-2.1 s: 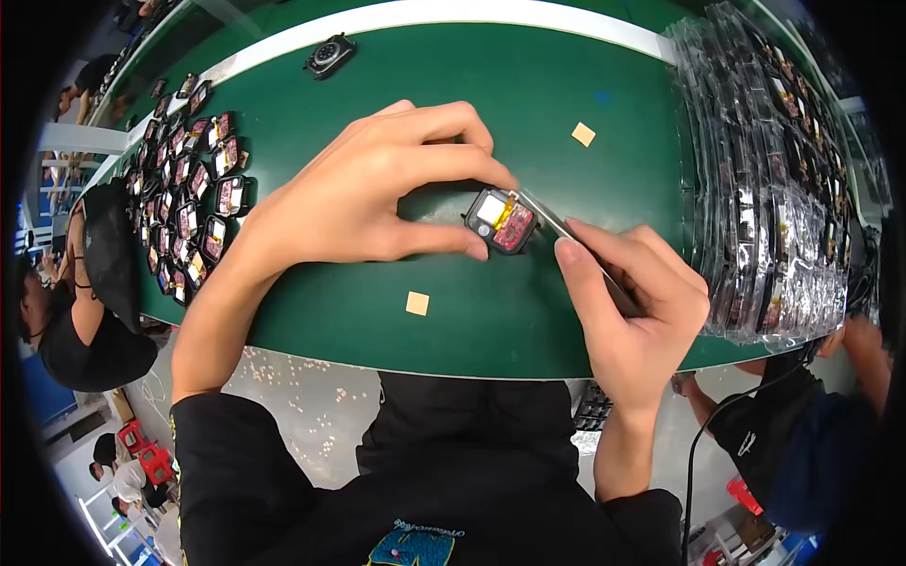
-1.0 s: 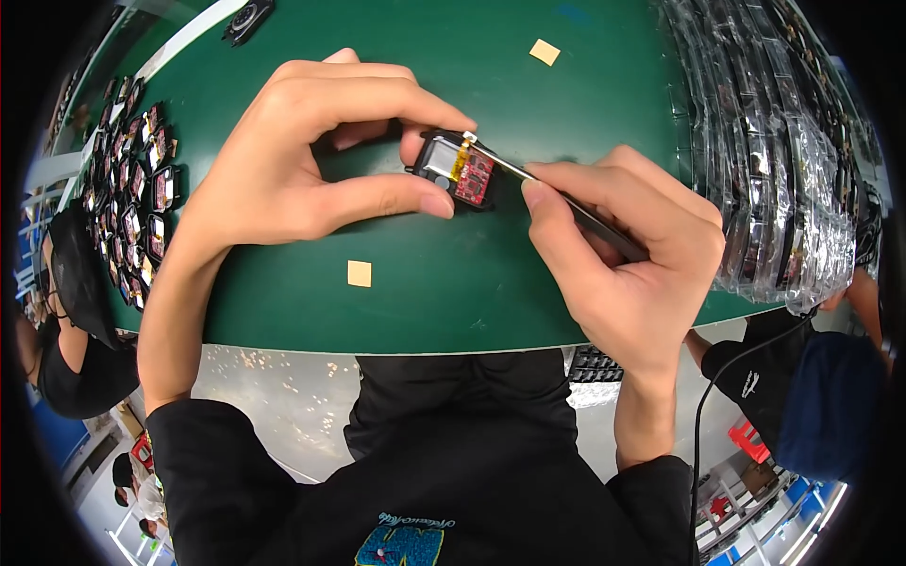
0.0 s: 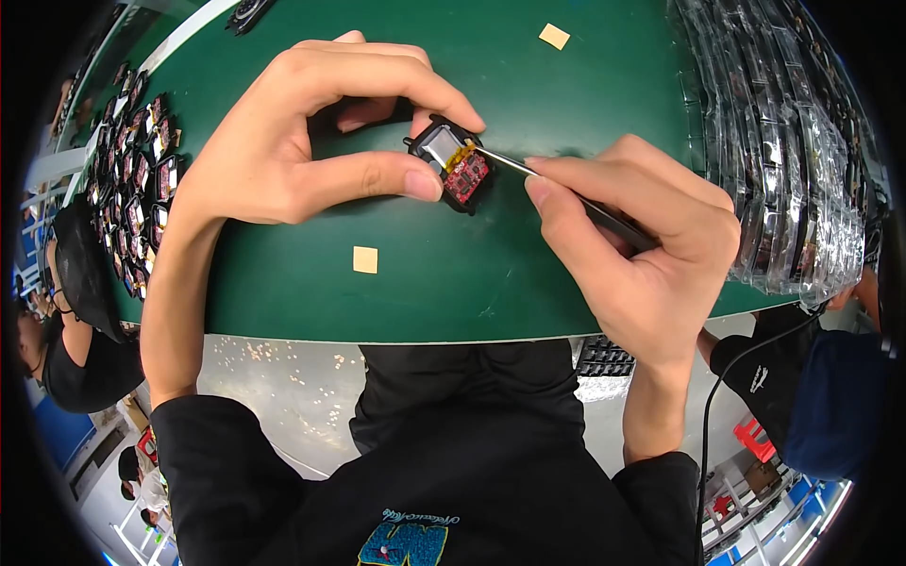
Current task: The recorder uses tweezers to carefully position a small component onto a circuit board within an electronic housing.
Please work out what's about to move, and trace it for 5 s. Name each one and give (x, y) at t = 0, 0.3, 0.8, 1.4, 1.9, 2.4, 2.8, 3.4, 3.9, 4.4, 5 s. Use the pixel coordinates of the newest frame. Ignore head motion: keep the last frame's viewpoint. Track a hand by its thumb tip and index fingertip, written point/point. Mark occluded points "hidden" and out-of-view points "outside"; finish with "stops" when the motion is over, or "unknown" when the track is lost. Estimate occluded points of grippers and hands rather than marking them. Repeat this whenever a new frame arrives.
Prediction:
metal tweezers: (569, 197) (567, 201) (562, 201) (566, 210) (577, 179) (552, 156) (567, 170) (576, 181) (584, 185) (580, 203) (571, 191)
black watch housing with red circuit board: (452, 163) (450, 165) (445, 169) (442, 172) (409, 139) (866, 189) (861, 201) stops
black watch housing with red circuit board: hidden hidden hidden hidden hidden hidden hidden outside (404, 96) (463, 150) (463, 152)
left hand: (416, 225)/(457, 127) (416, 223)/(452, 125) (409, 228)/(441, 136) (397, 226)/(442, 141) (402, 186)/(416, 102) unknown
right hand: (546, 189)/(539, 163) (546, 189)/(539, 163) (542, 194)/(532, 170) (546, 204)/(538, 181) (558, 162)/(563, 139) (539, 158)/(539, 136) (547, 164)/(549, 136) (560, 171)/(562, 146) (562, 173)/(571, 150) (567, 197)/(567, 173) (558, 186)/(553, 159)

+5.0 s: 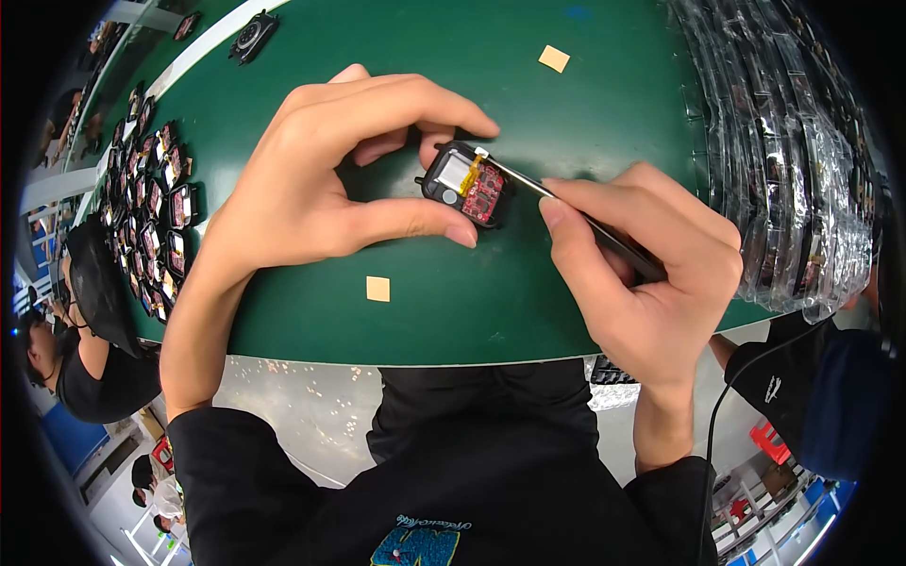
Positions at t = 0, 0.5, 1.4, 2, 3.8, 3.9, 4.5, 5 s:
metal tweezers: (576, 216) (564, 210) (569, 222) (603, 206) (588, 208) (593, 206) (600, 203) (579, 217)
black watch housing with red circuit board: (469, 183) (469, 182) (460, 197) (462, 189) (870, 264) stops
black watch housing with red circuit board: hidden hidden hidden hidden outside outside (445, 119) (482, 179)
left hand: (447, 253)/(477, 140) (442, 250)/(466, 144) (430, 272)/(460, 161) (442, 239)/(465, 152) outside (386, 17)/outside (435, 159)/(455, 76) (454, 237)/(497, 140)
right hand: (563, 211)/(557, 185) (559, 208)/(552, 178) (553, 219)/(543, 195) (583, 195)/(586, 174) (572, 198)/(575, 174) (580, 194)/(583, 173) (581, 194)/(589, 171) (565, 209)/(564, 189)

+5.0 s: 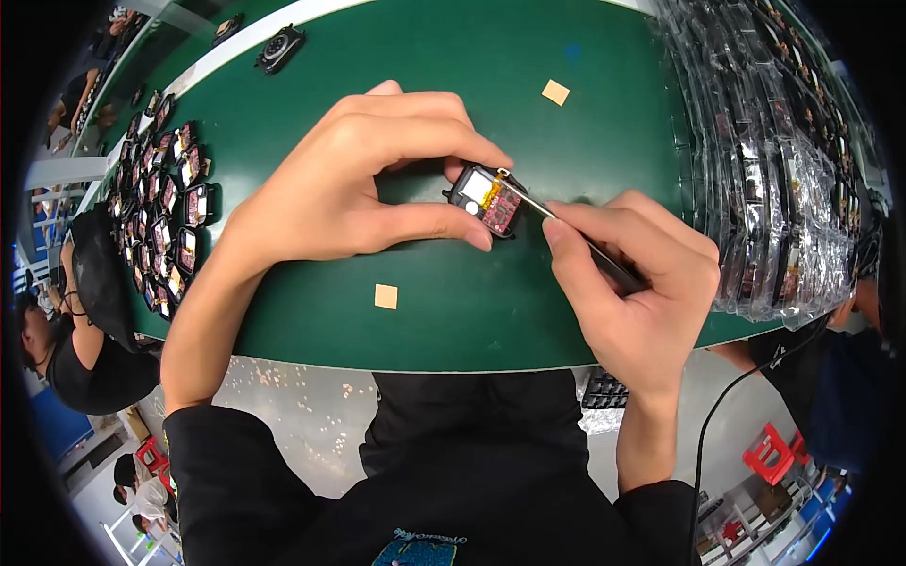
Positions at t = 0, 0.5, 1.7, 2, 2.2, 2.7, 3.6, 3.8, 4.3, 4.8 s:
metal tweezers: (573, 236) (576, 228) (569, 248) (565, 250) (572, 249) (563, 217) (560, 217) (560, 225) (562, 233) (577, 235)
black watch housing with red circuit board: (487, 200) (487, 192) (474, 211) (473, 213) (470, 213) (437, 155) (847, 270) (847, 270) (847, 270) hidden
black watch housing with red circuit board: hidden hidden hidden hidden hidden hidden hidden hidden outside (369, 45)
left hand: (458, 253)/(501, 165) (459, 243)/(485, 157) (445, 266)/(478, 184) (444, 267)/(477, 185) (441, 268)/(469, 184) (431, 195)/(440, 124) (807, 147)/(821, 130) outside outside (438, 165)/(459, 118)
right hand: (560, 229)/(560, 211) (565, 226)/(565, 196) (550, 238)/(544, 216) (550, 239)/(546, 220) (557, 238)/(552, 219) (555, 211)/(557, 197) (554, 216)/(552, 200) (552, 222)/(551, 201) (548, 230)/(551, 206) (558, 226)/(563, 207)

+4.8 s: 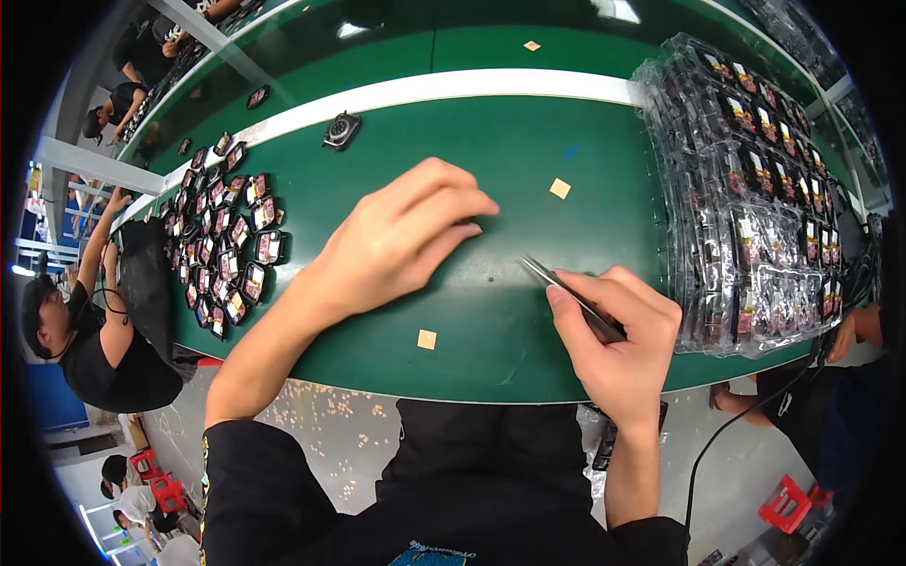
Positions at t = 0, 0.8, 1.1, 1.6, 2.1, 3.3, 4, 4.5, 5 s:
metal tweezers: (573, 297) (576, 297) (570, 308) (568, 308) hidden (568, 306) (567, 305) (565, 311) (560, 313)
black watch housing with red circuit board: (423, 140) (473, 242) (498, 289) (499, 289) (500, 288) (498, 281) (502, 280) (492, 291) (490, 294)
left hand: (473, 242)/(490, 209) (450, 271)/(474, 208) (475, 325)/(507, 259) (471, 335)/(500, 260) (473, 333)/(501, 258) (471, 323)/(504, 249) (474, 315)/(497, 251) (469, 335)/(496, 263) (468, 337)/(491, 272)

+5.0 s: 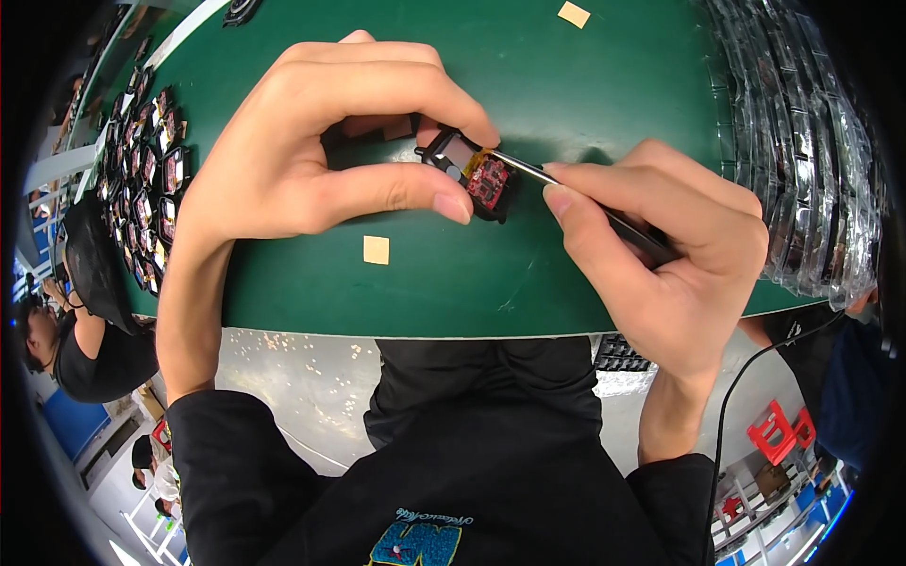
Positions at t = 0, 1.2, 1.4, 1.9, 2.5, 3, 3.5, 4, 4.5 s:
metal tweezers: (583, 202) (593, 153) (581, 148) (587, 161) (615, 174) (619, 178) (624, 189) (605, 181) (603, 178)
black watch housing with red circuit board: (470, 173) (862, 165) (881, 244) (879, 266) stops
black watch housing with red circuit board: hidden hidden hidden hidden (455, 45) (447, 97) (501, 149) (495, 145) (501, 134)
right hand: (573, 196)/(563, 172) (583, 156)/(581, 130) (565, 144)/(564, 115) (578, 156)/(579, 130) (596, 165)/(600, 142) (598, 169)/(607, 139) (613, 188)/(614, 160) (590, 179)/(588, 154) (592, 179)/(588, 133)

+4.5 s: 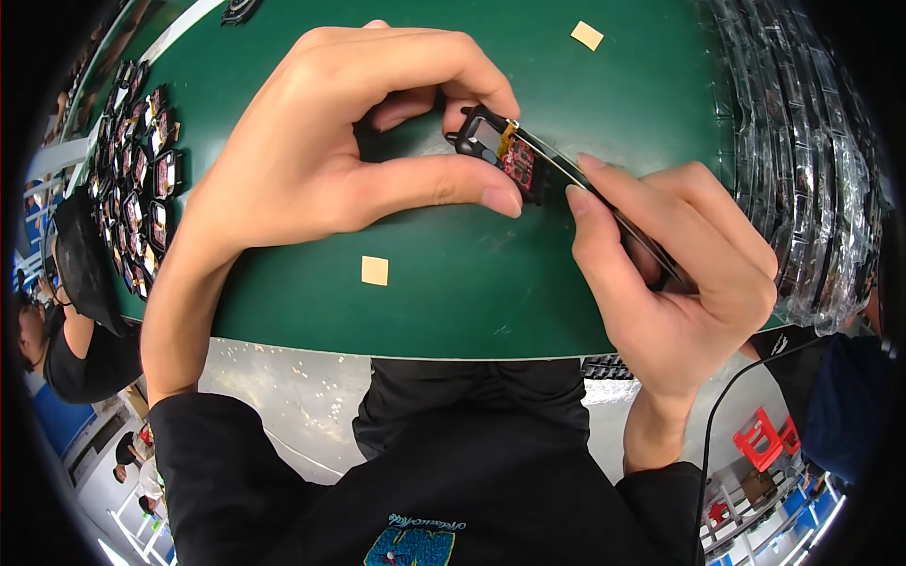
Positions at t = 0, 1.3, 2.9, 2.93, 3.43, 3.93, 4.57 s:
metal tweezers: (602, 202) (600, 211) (615, 185) (616, 179) (598, 169) (601, 188) (616, 194)
black watch housing with red circuit board: (501, 153) (483, 165) (433, 142) (438, 118) (866, 197) (871, 204) (871, 204)
left hand: (468, 217)/(493, 112) (444, 247)/(484, 124) (430, 195)/(442, 97) (437, 182)/(442, 73) unknown
right hand: (590, 202)/(589, 158) (584, 209)/(582, 177) (605, 170)/(614, 143) (599, 168)/(607, 142) (589, 171)/(585, 146) (590, 182)/(594, 153) (598, 181)/(607, 157)

